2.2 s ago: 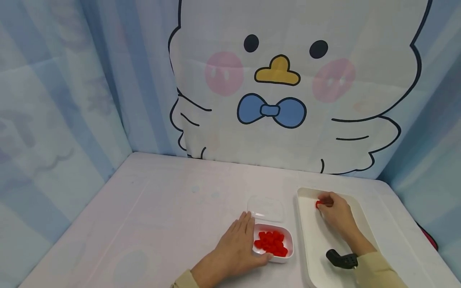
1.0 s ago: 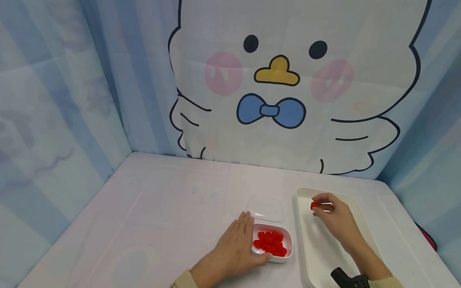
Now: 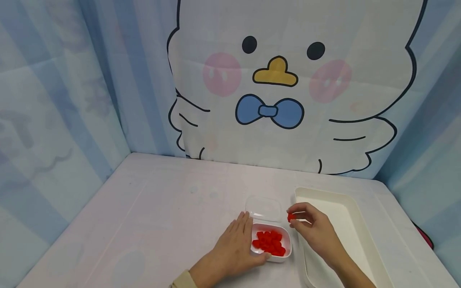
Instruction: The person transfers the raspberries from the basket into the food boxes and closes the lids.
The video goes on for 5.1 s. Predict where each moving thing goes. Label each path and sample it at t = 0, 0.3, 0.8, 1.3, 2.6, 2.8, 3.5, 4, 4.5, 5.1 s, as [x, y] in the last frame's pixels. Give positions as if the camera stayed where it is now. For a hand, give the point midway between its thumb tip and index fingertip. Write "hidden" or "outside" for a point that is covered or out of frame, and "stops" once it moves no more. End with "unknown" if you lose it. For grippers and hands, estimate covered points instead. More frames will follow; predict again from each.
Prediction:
red raspberry: [291, 218] [285, 223] [279, 232] hidden hidden hidden hidden hidden hidden hidden
clear plastic food box lid: [264, 208] [264, 208] [264, 208] [264, 208] [264, 208] [264, 208] [263, 206] [264, 198] [268, 203] [270, 223]
right hand: [290, 214] [283, 219] [279, 225] [282, 218] [277, 205] [276, 204] [279, 196] [284, 192] [287, 197] [288, 215]

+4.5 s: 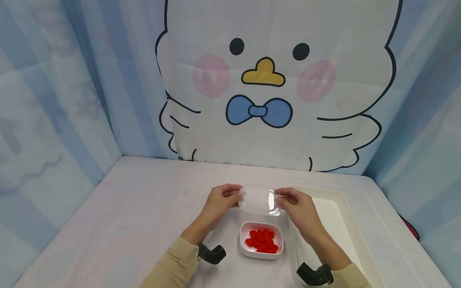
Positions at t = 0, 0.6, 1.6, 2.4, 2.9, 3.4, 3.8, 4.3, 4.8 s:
clear plastic food box lid: [259, 201] [261, 220] [262, 236] [264, 238] [265, 231] [266, 224] [265, 223] [263, 229] [261, 233]
left hand: [244, 190] [246, 209] [257, 227] [262, 237] [262, 234] [262, 226] [254, 217] [250, 215] [249, 217]
right hand: [277, 194] [278, 212] [276, 225] [274, 227] [272, 225] [277, 224] [281, 219] [280, 218] [277, 223]

